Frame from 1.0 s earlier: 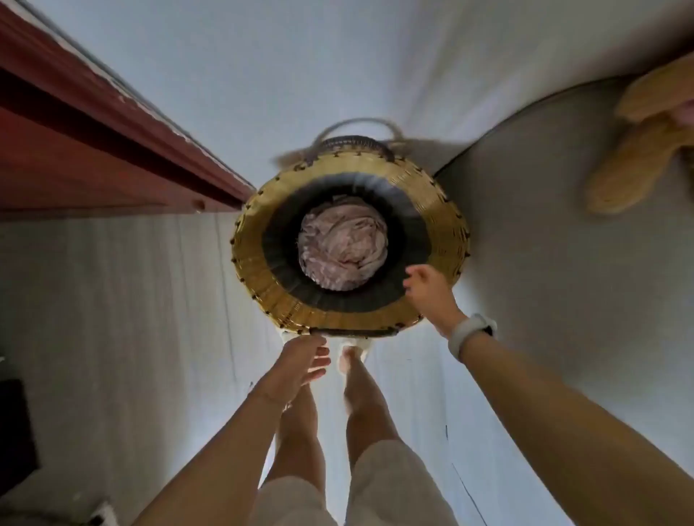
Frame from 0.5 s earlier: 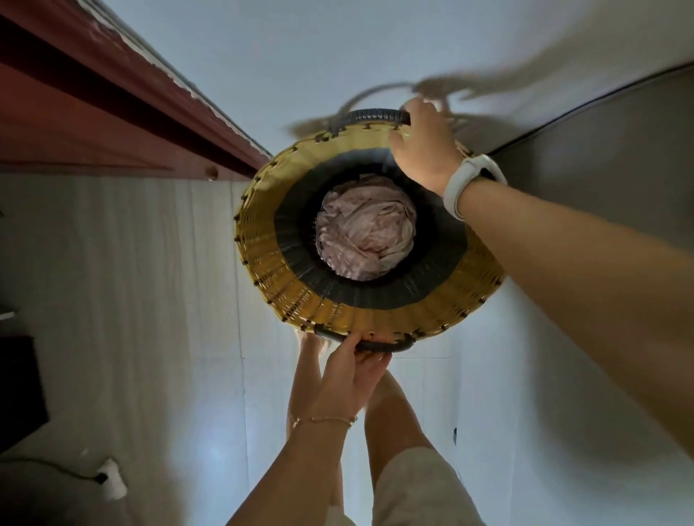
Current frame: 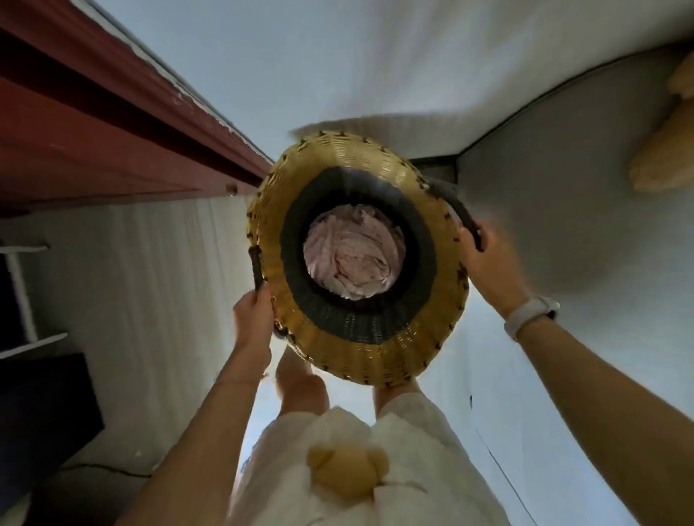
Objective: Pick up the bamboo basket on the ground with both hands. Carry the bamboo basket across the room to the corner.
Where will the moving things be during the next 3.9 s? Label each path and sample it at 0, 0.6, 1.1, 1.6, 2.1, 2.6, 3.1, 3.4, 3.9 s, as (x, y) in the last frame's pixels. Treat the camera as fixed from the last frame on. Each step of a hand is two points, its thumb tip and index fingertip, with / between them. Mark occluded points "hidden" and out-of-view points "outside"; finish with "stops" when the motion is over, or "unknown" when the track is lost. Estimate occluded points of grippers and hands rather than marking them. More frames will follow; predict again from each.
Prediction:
yellow and gray woven bamboo basket with pink cloth inside: (357, 256) (423, 386) outside outside outside outside outside outside outside
left hand: (266, 279)/(280, 291) (389, 330)/(380, 327) outside outside outside outside outside outside outside
right hand: (457, 223)/(453, 225) (489, 493)/(482, 474) outside outside outside outside outside outside outside

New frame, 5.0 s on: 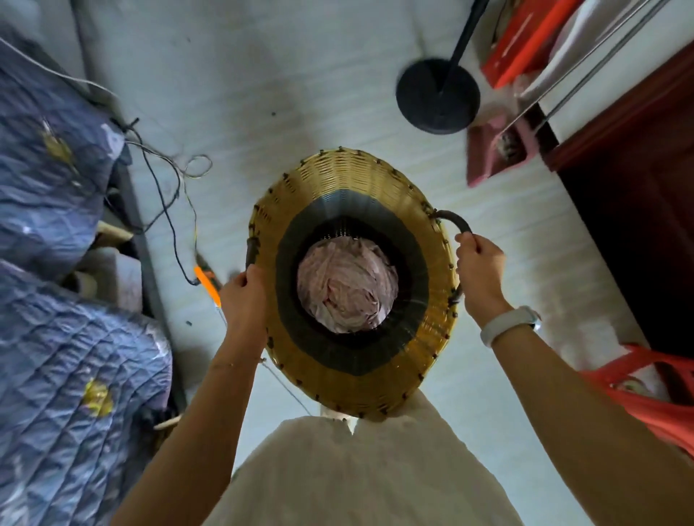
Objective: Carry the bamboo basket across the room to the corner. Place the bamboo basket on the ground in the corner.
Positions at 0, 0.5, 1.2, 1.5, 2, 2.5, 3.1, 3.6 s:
yellow and gray woven bamboo basket with pink cloth inside: (351, 284) (315, 111) outside outside outside outside outside outside
left hand: (255, 269)/(268, 282) (226, 114)/(244, 118) outside outside outside outside outside outside
right hand: (466, 234)/(453, 245) (402, 46)/(391, 58) outside outside outside outside outside outside

